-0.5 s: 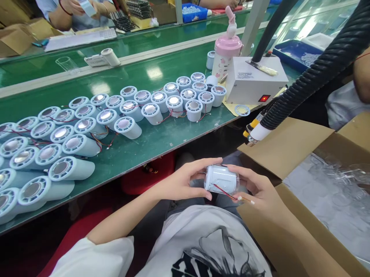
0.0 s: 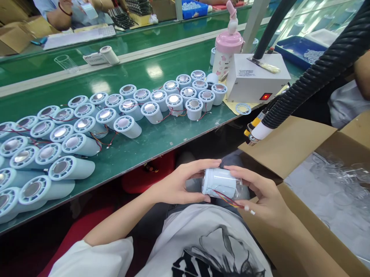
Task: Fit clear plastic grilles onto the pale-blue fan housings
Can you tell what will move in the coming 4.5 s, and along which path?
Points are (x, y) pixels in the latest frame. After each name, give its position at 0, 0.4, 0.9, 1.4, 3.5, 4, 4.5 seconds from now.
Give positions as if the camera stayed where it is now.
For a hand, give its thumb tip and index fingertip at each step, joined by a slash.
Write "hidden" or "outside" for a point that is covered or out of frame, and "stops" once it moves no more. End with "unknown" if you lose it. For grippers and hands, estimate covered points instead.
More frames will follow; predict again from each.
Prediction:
pale-blue fan housing: (220, 183) (225, 186) (220, 185) (220, 188) hidden (160, 57) (160, 57)
clear plastic grille: (240, 187) (242, 186) (249, 186) (250, 188) hidden (161, 61) (161, 61)
pale-blue fan housing: (127, 126) (127, 126) (127, 126) (127, 126) hidden (106, 124) (161, 156)
left hand: (207, 205)/(222, 166) (215, 207)/(223, 175) (215, 203)/(232, 192) (214, 209)/(228, 196) unknown
right hand: (232, 201)/(231, 175) (241, 192)/(234, 173) (257, 194)/(249, 171) (258, 196)/(246, 171) (339, 159)/(345, 158) unknown

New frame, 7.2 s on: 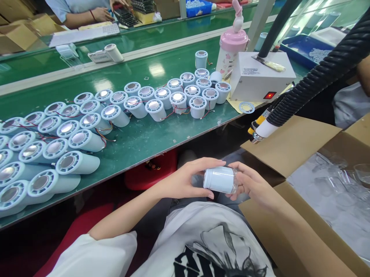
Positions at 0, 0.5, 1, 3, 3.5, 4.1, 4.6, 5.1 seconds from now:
pale-blue fan housing: (219, 179) (219, 180) (219, 176) (150, 53) stops
clear plastic grille: (232, 182) (234, 182) (232, 179) (164, 65) stops
pale-blue fan housing: (156, 109) (156, 109) (156, 109) (131, 119) (176, 153) (210, 169) (216, 171) (220, 176)
clear plastic grille: hidden hidden hidden hidden (244, 186) (225, 176) (229, 175) (237, 177)
left hand: (214, 202)/(227, 165) (213, 203)/(227, 167) (218, 194)/(222, 161) (156, 112)/(141, 112) (174, 141)/(181, 144) (220, 186)/(220, 162) (220, 186)/(221, 157) (218, 199)/(227, 160)
right hand: (233, 172)/(226, 172) (231, 162)/(222, 186) (233, 191)/(232, 165) unknown

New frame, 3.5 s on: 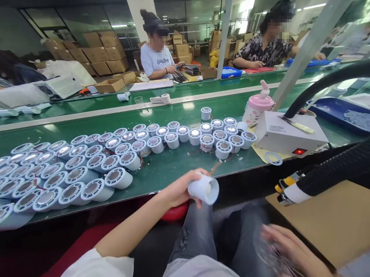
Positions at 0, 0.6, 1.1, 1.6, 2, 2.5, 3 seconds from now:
pale-blue fan housing: (203, 189) (236, 218) (242, 223) (246, 230) (246, 232) (246, 236) (247, 238)
clear plastic grille: (276, 255) (249, 232) (254, 232) (266, 239) (263, 240) (265, 247) (266, 248)
left hand: (203, 177)/(208, 181) (246, 244)/(246, 212) (247, 244)/(248, 207) (244, 261)/(256, 214) (240, 263)/(257, 216) (241, 269)/(260, 222) (243, 266)/(260, 225)
right hand: (267, 257)/(254, 226) (253, 230)/(254, 244) (256, 247)/(252, 225) (261, 252)/(258, 223) (264, 242)/(257, 223) (264, 225)/(255, 231) (263, 218)/(255, 258)

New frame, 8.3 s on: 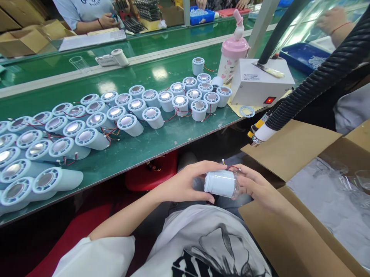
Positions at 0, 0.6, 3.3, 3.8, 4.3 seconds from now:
pale-blue fan housing: (220, 183) (221, 183) (182, 67) stops
clear plastic grille: (235, 185) (237, 185) (183, 72) stops
pale-blue fan housing: (91, 138) (91, 138) (74, 152) (182, 180) (213, 170)
clear plastic grille: hidden hidden hidden (218, 176) (228, 174)
left hand: (216, 206)/(229, 168) (216, 205)/(231, 169) (102, 142)/(80, 144) (185, 160)/(191, 169) (224, 190)/(221, 161)
right hand: (234, 176)/(228, 173) (232, 168)/(223, 187) unknown

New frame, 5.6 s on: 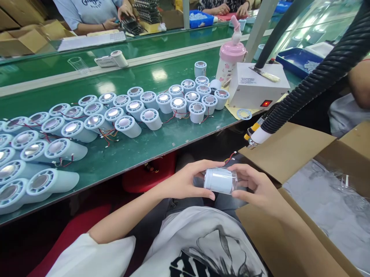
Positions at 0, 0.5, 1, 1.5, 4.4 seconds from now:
pale-blue fan housing: (219, 180) (219, 182) (219, 183) (220, 180) (176, 67)
clear plastic grille: (237, 182) (234, 184) (234, 186) (235, 183) (178, 72)
pale-blue fan housing: hidden hidden (114, 136) (114, 136) (174, 169)
left hand: (216, 202)/(226, 165) (216, 205)/(228, 167) (215, 206)/(228, 169) (218, 198)/(225, 168) (168, 149)/(183, 164)
right hand: (230, 192)/(227, 172) (232, 181)/(226, 172) (233, 169)/(227, 183) (241, 171)/(221, 181) (233, 194)/(226, 179)

